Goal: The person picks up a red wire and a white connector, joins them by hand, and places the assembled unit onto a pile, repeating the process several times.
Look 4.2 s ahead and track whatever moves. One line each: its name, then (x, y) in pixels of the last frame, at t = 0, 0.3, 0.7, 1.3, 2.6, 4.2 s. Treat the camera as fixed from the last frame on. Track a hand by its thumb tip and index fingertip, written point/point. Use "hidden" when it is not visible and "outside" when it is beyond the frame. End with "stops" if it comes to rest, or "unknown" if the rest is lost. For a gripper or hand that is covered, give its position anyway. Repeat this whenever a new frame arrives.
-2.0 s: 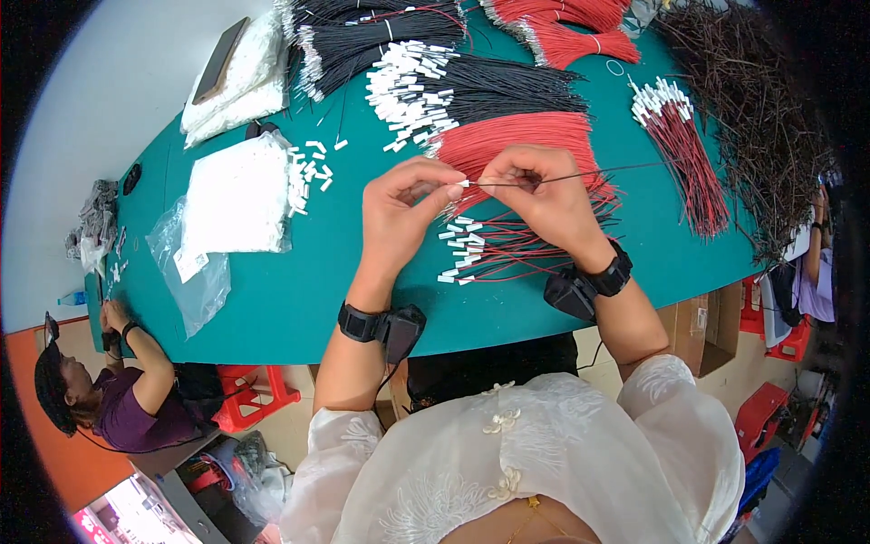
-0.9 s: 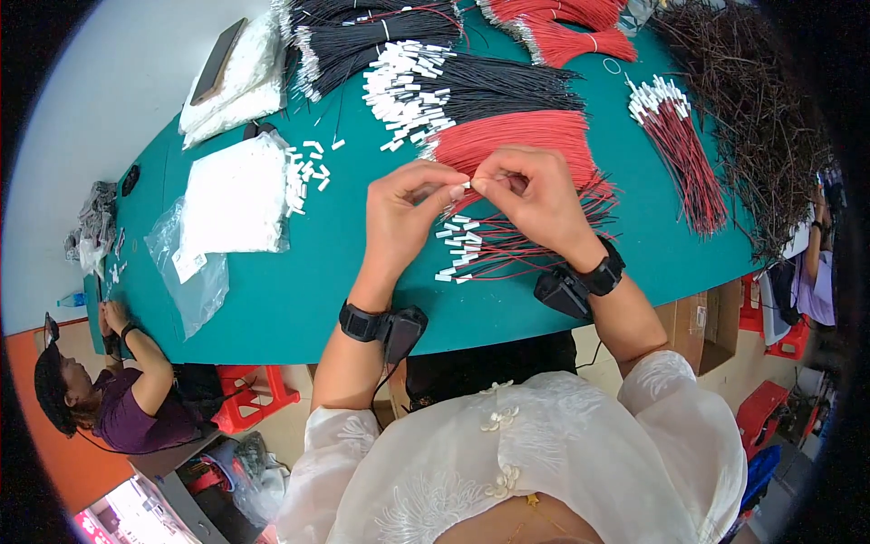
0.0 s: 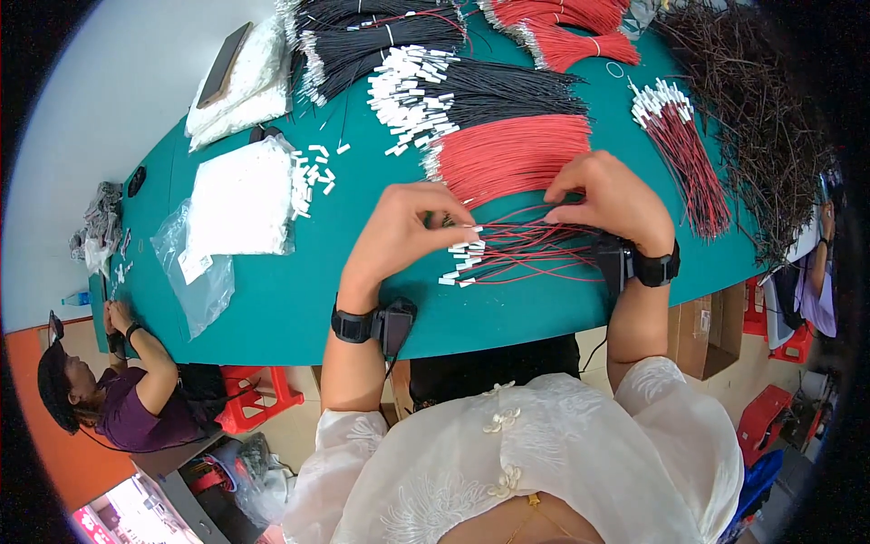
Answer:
red and black wire pair with white connector: (523, 211) (432, 244) stops
white connector on black lead: hidden hidden (405, 154) (445, 165) (444, 172) (451, 177)
left hand: (462, 224)/(460, 214) (399, 152)/(393, 141) (412, 156)/(405, 147) (436, 171)/(443, 163) (449, 180)/(444, 163) (452, 182)/(448, 167)
right hand: (556, 206)/(552, 192) (490, 200)/(489, 185) (495, 186)/(494, 175) (495, 172)/(489, 159) (490, 171)/(490, 161) unknown

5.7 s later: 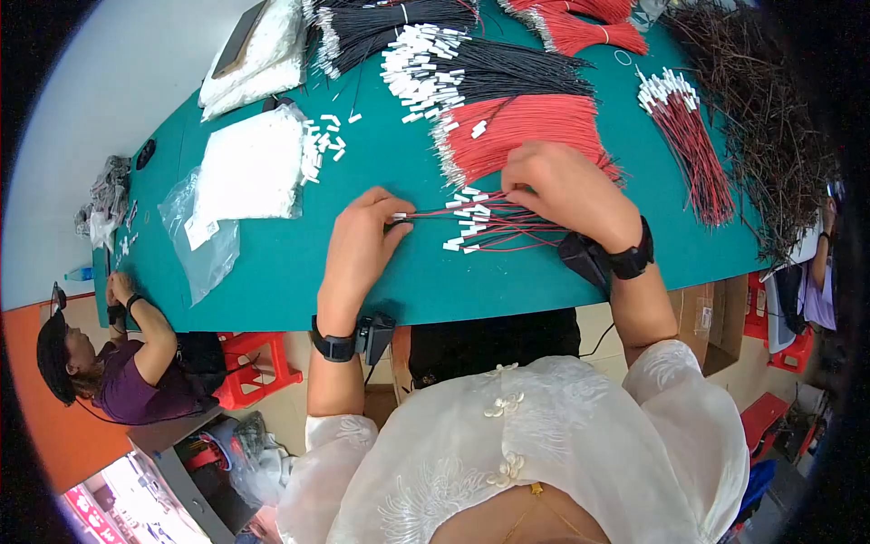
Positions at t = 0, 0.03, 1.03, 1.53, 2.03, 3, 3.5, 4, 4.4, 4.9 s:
white connector on black lead: hidden hidden hidden hidden hidden (447, 107) (442, 105) (452, 111) (456, 113) (471, 122)
left hand: (403, 220)/(405, 204) (405, 224)/(408, 208) (467, 155)/(465, 144) (450, 111)/(446, 105) unknown
right hand: (517, 188)/(518, 181) (516, 194)/(518, 187) (534, 169)/(529, 147) (510, 154)/(510, 145) (503, 133)/(504, 122) (503, 149)/(502, 134) (503, 140)/(504, 128) (513, 120)/(514, 111) (502, 128)/(500, 111) (504, 127)/(502, 116)

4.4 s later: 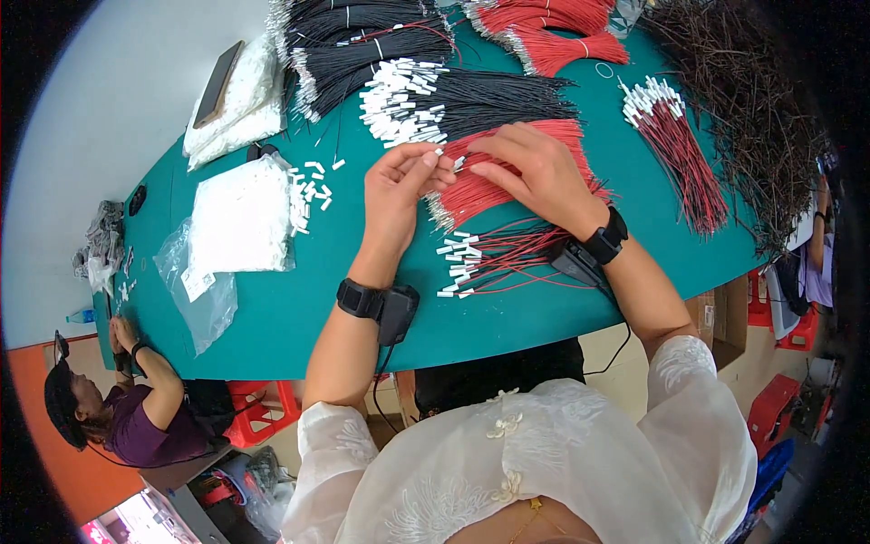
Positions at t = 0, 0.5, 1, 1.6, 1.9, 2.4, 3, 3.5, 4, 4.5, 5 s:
white connector on black lead: (438, 152) (454, 160) (455, 163) (457, 165) (461, 166) (465, 168) (463, 162) (442, 165) (504, 283) stops
red wire: hidden (479, 158) (481, 155) (478, 161) (475, 164) (473, 165) (473, 161) (493, 148) (531, 258) stops
left hand: (429, 154)/(439, 146) (443, 161)/(454, 155) (447, 162)/(457, 158) (450, 164)/(458, 158) (454, 168)/(460, 162) (456, 168)/(462, 162) (457, 164)/(461, 161) (447, 166)/(445, 158) (454, 170)/(454, 160) (432, 153)/(434, 145) (439, 160)/(443, 151)
right hand: (486, 163)/(482, 146) (488, 164)/(484, 153) (494, 160)/(487, 149) (491, 167)/(486, 154) (489, 168)/(483, 157) (484, 168)/(482, 158) (482, 167)/(482, 158) (504, 148)/(505, 133) (496, 208)/(494, 194) (485, 178)/(483, 171) (489, 161)/(484, 149)

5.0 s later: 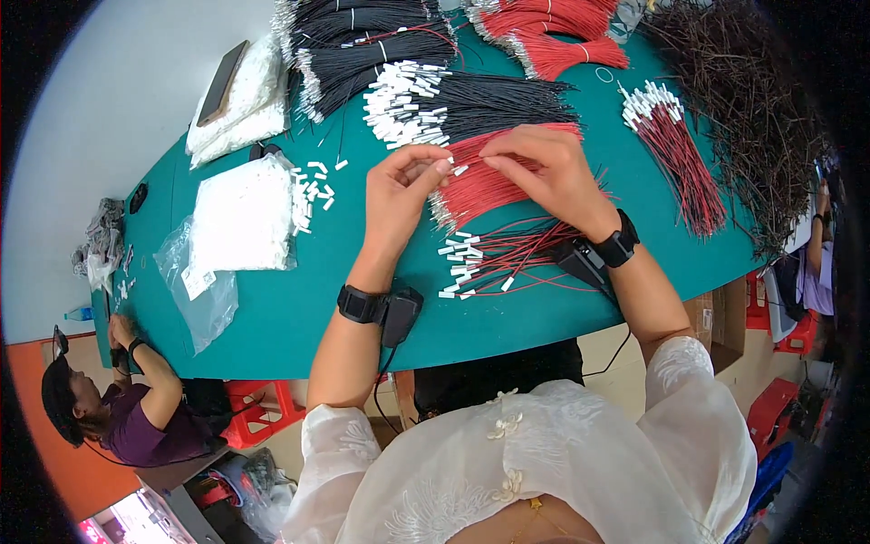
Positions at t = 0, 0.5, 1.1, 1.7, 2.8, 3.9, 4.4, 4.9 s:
white connector on black lead: (450, 160) (460, 168) (459, 168) (467, 174) hidden hidden hidden hidden
white connector on black lead: (459, 170) hidden hidden hidden (461, 169) (443, 158) (450, 165) (455, 167)
left hand: (444, 162)/(447, 153) (456, 172)/(457, 162) (453, 169)/(457, 162) (458, 173)/(462, 167) (457, 172)/(455, 163) (430, 151)/(446, 151) (441, 156)/(456, 159) (444, 159)/(459, 160)
right hand: (492, 164)/(488, 152) (490, 165)/(490, 155) (492, 168)/(493, 159) (485, 176)/(484, 166) (500, 215)/(500, 204) (495, 157)/(490, 147) (495, 158)/(491, 148) (490, 168)/(486, 157)

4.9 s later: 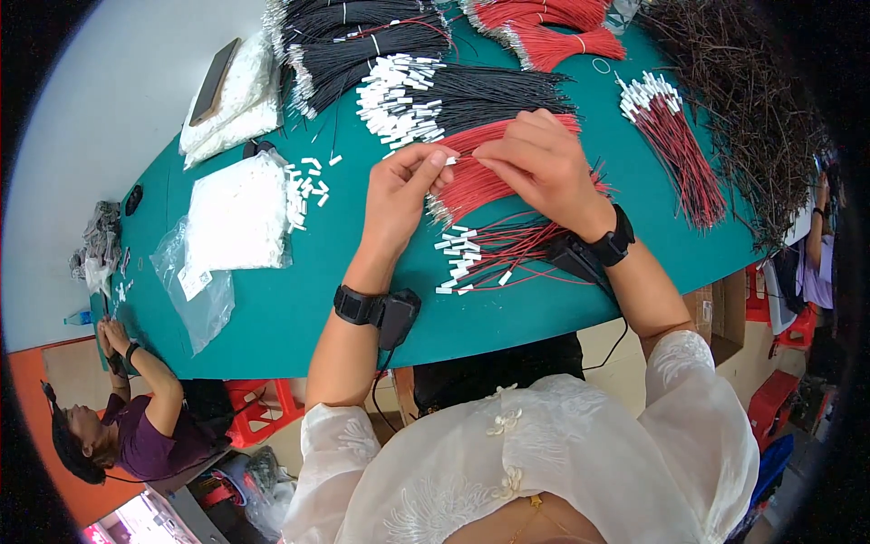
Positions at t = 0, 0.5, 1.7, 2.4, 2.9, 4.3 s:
white connector on black lead: (451, 160) (451, 160) (455, 165) (477, 222) (550, 318) hidden
red wire: (474, 155) (475, 155) (465, 163) (525, 210) (553, 278) hidden
left hand: (440, 153)/(455, 154) (440, 152)/(455, 154) (449, 155)/(461, 159) (423, 150)/(420, 144) (401, 152)/(392, 145) (401, 158)/(395, 151)
right hand: (488, 161)/(483, 150) (493, 161)/(486, 149) (475, 168)/(476, 159) (526, 191)/(526, 183) (485, 194)/(479, 175) (497, 240)/(500, 231)

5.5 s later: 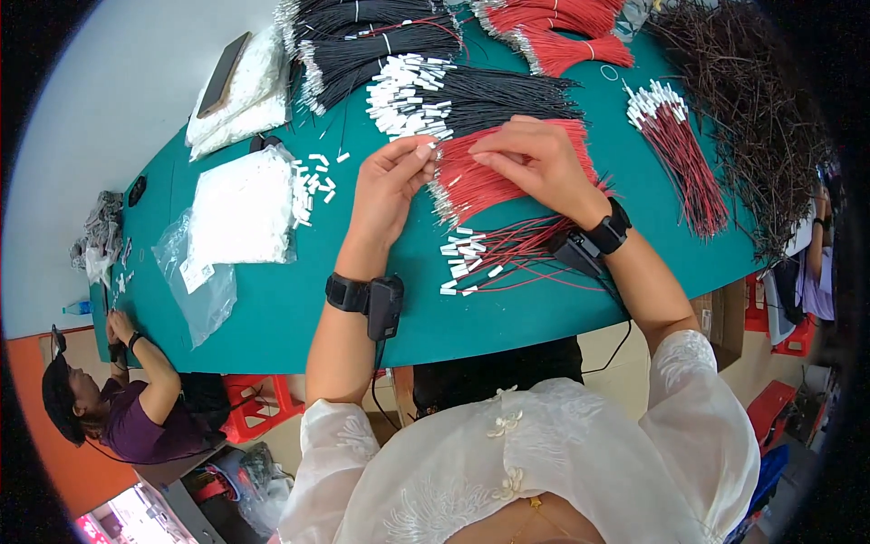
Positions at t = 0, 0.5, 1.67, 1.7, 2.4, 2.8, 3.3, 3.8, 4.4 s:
white connector on black lead: (431, 146) (436, 151) (441, 156) (441, 156) (449, 159) (452, 163) (452, 163) (456, 165) (443, 161)
red wire: (473, 155) (476, 152) (474, 152) (475, 152) (474, 155) (471, 160) (470, 160) (469, 161) (489, 143)
left hand: (422, 149)/(432, 138) (436, 155)/(445, 145) (441, 158)/(447, 139) (441, 158)/(446, 139) (447, 163)/(448, 148) (453, 167)/(451, 154) (458, 169)/(452, 152) (460, 172)/(457, 158) (445, 165)/(442, 154)

